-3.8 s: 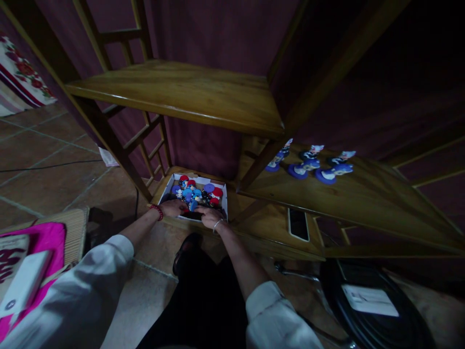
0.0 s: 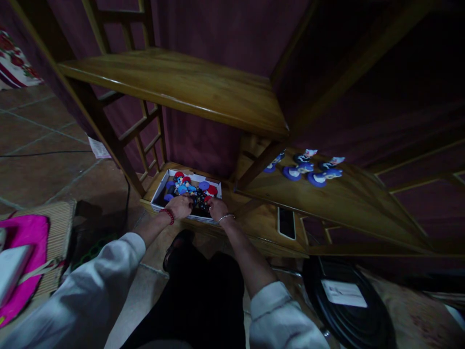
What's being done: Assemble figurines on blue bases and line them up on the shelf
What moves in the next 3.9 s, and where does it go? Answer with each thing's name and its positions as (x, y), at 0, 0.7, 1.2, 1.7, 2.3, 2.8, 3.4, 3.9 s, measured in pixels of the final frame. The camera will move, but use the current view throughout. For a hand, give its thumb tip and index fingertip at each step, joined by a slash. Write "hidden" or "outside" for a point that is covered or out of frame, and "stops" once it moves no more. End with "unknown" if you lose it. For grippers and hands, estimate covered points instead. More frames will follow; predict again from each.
right hand: (212, 210)/(206, 204) (209, 210)/(203, 206) (206, 217)/(198, 216) (207, 210)/(208, 195) (205, 210)/(207, 197) (206, 209)/(204, 201) (209, 204)/(207, 199) (206, 202)/(203, 194)

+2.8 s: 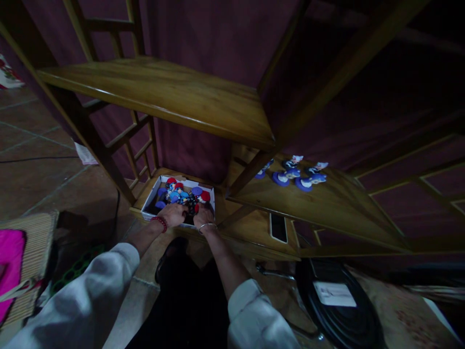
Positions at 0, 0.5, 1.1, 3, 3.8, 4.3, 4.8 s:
right hand: (199, 216)/(197, 206) (202, 210)/(200, 204) (199, 208)/(196, 200) (211, 203)/(213, 197) (211, 202)/(213, 198) (210, 203)/(212, 198) (205, 205)/(205, 198)

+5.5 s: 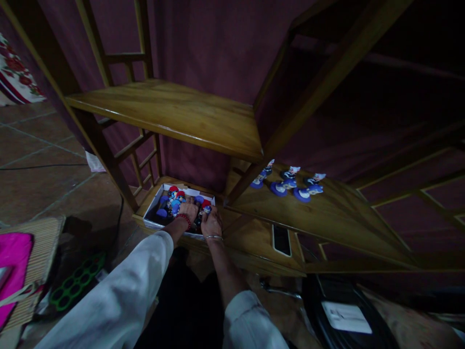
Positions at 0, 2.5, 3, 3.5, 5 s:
left hand: (195, 207)/(198, 206) (202, 197)/(200, 194) unknown

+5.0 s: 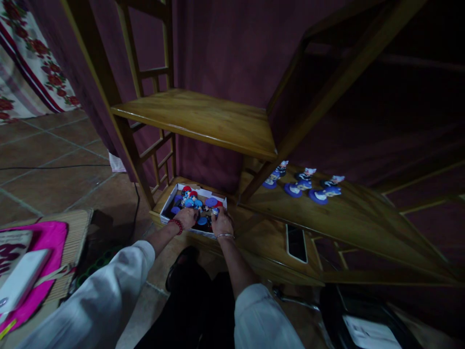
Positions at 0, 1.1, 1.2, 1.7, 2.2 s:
left hand: (196, 217)/(198, 218) (195, 213)/(200, 211) (193, 212)/(199, 207) (190, 211)/(191, 198) (191, 211)/(195, 204)

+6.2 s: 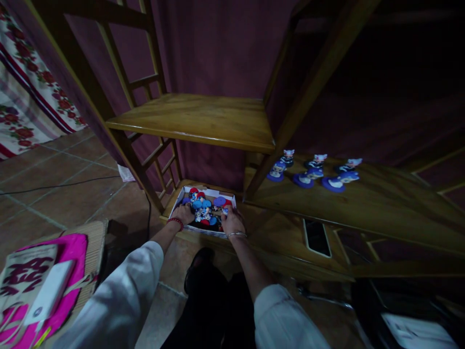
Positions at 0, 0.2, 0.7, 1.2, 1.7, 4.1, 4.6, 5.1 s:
small white and purple figurine: (225, 211) (225, 211) (225, 212) (225, 212) (226, 211) (232, 224) (223, 217) (221, 202)
dark round figurine base: hidden hidden hidden hidden (187, 199) (215, 239) (207, 227) (210, 205)
left hand: (191, 215)/(190, 209) (191, 214)/(190, 208) (188, 211)/(185, 205) (188, 209)/(187, 209) (189, 204)/(189, 202) (214, 244)/(216, 234) (203, 225)/(206, 229) (205, 203)/(211, 205)
right hand: (225, 214)/(224, 209) (224, 214)/(225, 210) (224, 214)/(225, 210) (224, 214)/(225, 209) (224, 215)/(224, 209) (224, 226)/(226, 218) (215, 220)/(217, 212) (219, 203)/(221, 197)

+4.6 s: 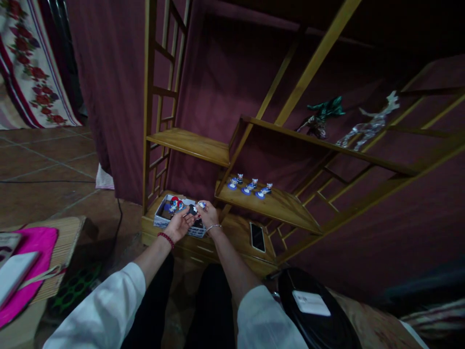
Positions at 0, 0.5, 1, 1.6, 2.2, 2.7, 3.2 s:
left hand: (189, 208)/(191, 211) (188, 201)/(192, 202) stops

